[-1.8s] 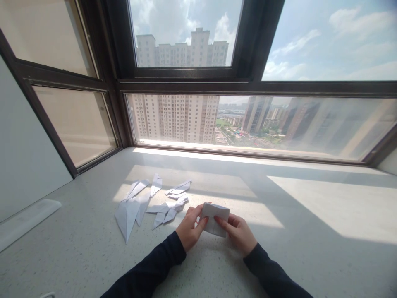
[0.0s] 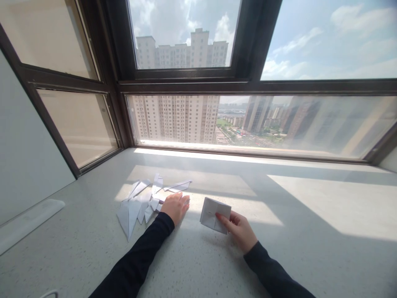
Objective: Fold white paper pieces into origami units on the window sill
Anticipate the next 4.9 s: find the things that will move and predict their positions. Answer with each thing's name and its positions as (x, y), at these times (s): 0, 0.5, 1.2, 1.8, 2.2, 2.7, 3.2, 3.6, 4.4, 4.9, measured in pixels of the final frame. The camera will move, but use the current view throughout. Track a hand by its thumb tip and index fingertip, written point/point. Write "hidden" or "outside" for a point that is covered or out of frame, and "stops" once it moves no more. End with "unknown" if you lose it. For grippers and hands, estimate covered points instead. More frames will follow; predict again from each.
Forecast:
stack of square folded paper units: (215, 215) (215, 215) (240, 206) (248, 200) (249, 200) stops
long boat-shaped folded paper: (158, 183) (158, 183) (158, 183) (158, 183) (158, 183) (165, 182) (171, 182) (185, 185) (183, 187) (181, 192)
wide white paper airplane: (128, 217) (128, 217) (128, 217) (128, 217) (132, 213) (135, 210) (138, 211) (141, 212) (146, 215) (147, 216)
small winged origami piece: (151, 209) (151, 209) (151, 209) (151, 209) (151, 209) (163, 215) (166, 218) (175, 226) stops
small winged origami piece: hidden hidden (166, 197) (166, 197) (166, 197) (171, 201) (177, 206) (185, 211) (191, 216) (193, 220)
small winged origami piece: (183, 196) (176, 190) (165, 193) stops
left hand: (187, 206)/(190, 199) (166, 189)/(171, 181) (145, 192)/(143, 183) (147, 190)/(148, 180) (158, 193)/(151, 187) (163, 197)/(159, 188) (164, 197)/(164, 189) (168, 193)/(170, 186) (182, 204)/(186, 195) (182, 199)/(186, 197)
right hand: (219, 215)/(214, 216) (219, 215)/(215, 216) (241, 205)/(244, 213) (249, 201)/(252, 204) (250, 200)/(253, 203) (251, 200)/(254, 195) (261, 191)/(265, 184) (199, 194)/(194, 185) (192, 199)/(198, 184) (192, 193)/(203, 184)

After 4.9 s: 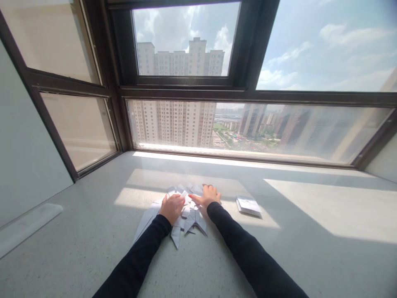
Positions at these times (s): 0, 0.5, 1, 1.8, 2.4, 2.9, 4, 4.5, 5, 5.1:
long boat-shaped folded paper: hidden (214, 191) (214, 217) (212, 218) (213, 202) stops
long boat-shaped folded paper: (184, 196) (186, 191) (211, 211) (210, 216) (211, 200) stops
long boat-shaped folded paper: hidden hidden hidden hidden hidden hidden (163, 188) (160, 178) (169, 187) (182, 196)
wide white paper airplane: (148, 219) (148, 219) (148, 219) (148, 219) (148, 219) (148, 219) (165, 210) (172, 187) (172, 200) (171, 200)
small winged origami piece: (166, 197) (166, 197) (166, 197) (166, 197) (166, 197) (191, 209) (193, 213) stops
left hand: (182, 203)/(186, 201) (181, 196)/(181, 187) (202, 224)/(205, 203) (203, 220)/(206, 211) (170, 198)/(175, 195) (190, 211)/(186, 208) (168, 193)/(165, 195) (162, 184)/(162, 185) (170, 188)/(166, 180) (177, 193)/(173, 186)
right hand: (191, 197)/(202, 188) (214, 187)/(211, 194) (214, 213)/(213, 215) (219, 212)/(221, 205) (222, 208)/(225, 210) stops

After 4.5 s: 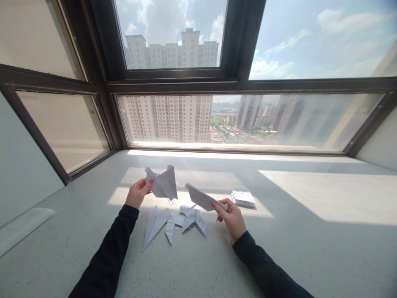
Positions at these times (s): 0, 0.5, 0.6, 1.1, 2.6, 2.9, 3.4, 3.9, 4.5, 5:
long boat-shaped folded paper: (203, 198) (203, 196) (204, 195) (198, 203) (233, 222) (240, 233) (250, 216) (252, 215) stops
long boat-shaped folded paper: (202, 196) (202, 195) (203, 194) (198, 202) (233, 221) (240, 232) (251, 215) (252, 214) stops
long boat-shaped folded paper: (151, 175) (162, 184) (176, 192) (194, 198) (232, 220) (240, 231) (251, 214) (252, 213) stops
wide white paper airplane: (166, 184) (165, 197) (165, 196) stops
left hand: (155, 182)/(155, 182) (163, 185)/(159, 177) (170, 189)/(167, 183) (195, 213)/(191, 200) (229, 230)/(225, 222) (234, 231)/(229, 233) (236, 208)/(231, 209) (238, 208)/(228, 192) (171, 187)/(170, 189) (166, 227)/(164, 220)
right hand: (212, 204)/(217, 207) (213, 203)/(218, 206) (215, 202)/(218, 205) (208, 206)/(213, 209) (241, 226)/(239, 226) (249, 233)/(245, 235) (258, 212)/(264, 214) (261, 213)/(267, 206) (213, 217)/(213, 210) (206, 221)/(201, 213)

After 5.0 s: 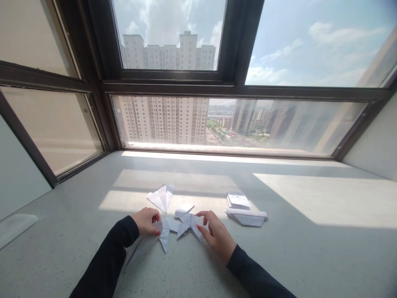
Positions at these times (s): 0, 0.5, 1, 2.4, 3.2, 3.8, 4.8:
wide white paper airplane: (158, 198) (158, 198) (159, 197) (200, 204) (200, 201) (202, 205) (203, 207)
long white paper airplane: (141, 236) (200, 245) (204, 225) (213, 207) (208, 205) (209, 208) (212, 213)
left hand: (160, 234)/(158, 226) (189, 210)/(190, 209) (164, 203)/(153, 192) (193, 209)/(198, 207) (197, 214)/(201, 211) (203, 224)/(206, 226) (167, 203)/(167, 197)
right hand: (201, 226)/(196, 218) (197, 230)/(189, 217) (201, 225)/(198, 215) (211, 210)/(211, 214) (208, 212)/(213, 206) (207, 214)/(206, 218) (204, 215)/(207, 224)

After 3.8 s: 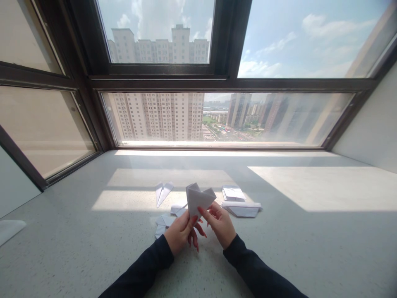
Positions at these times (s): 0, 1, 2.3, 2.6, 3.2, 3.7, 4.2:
small white paper airplane: (163, 193) (169, 193) (166, 194) (167, 192) (168, 184) (196, 196) (198, 196)
left hand: (198, 218)/(202, 220) (163, 200)/(163, 194) (162, 200)/(156, 200) (160, 200)/(159, 194) (163, 194)/(163, 193) (194, 214)/(199, 208) (198, 219)/(204, 212)

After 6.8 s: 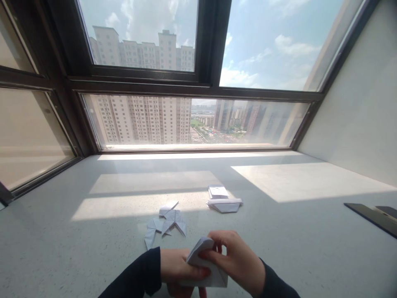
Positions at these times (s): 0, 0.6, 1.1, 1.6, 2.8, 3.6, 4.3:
wide white paper airplane: (207, 263) (238, 225) (237, 224) (234, 221) stops
long white paper airplane: (208, 265) (239, 226) stops
small white paper airplane: (205, 262) (238, 225) (237, 223) (233, 219) stops
small winged origami piece: (174, 220) (174, 220) (174, 220) (174, 220) (187, 209) (185, 210) (176, 207)
small winged origami piece: (167, 208) (167, 208) (167, 208) (167, 208) (170, 197) (184, 212) (178, 209)
left hand: (209, 269)/outside (204, 259)/(193, 284) (199, 251)/(187, 271) (165, 197)/(163, 209) (170, 201)/(171, 199) (187, 225)/(190, 211) (179, 213)/(180, 213)
right hand: (202, 250)/(205, 257) (238, 217)/(244, 224) (241, 216)/(244, 208) (226, 212)/(225, 207) (182, 216)/(180, 215) (185, 219)/(191, 222) (189, 210)/(187, 208)

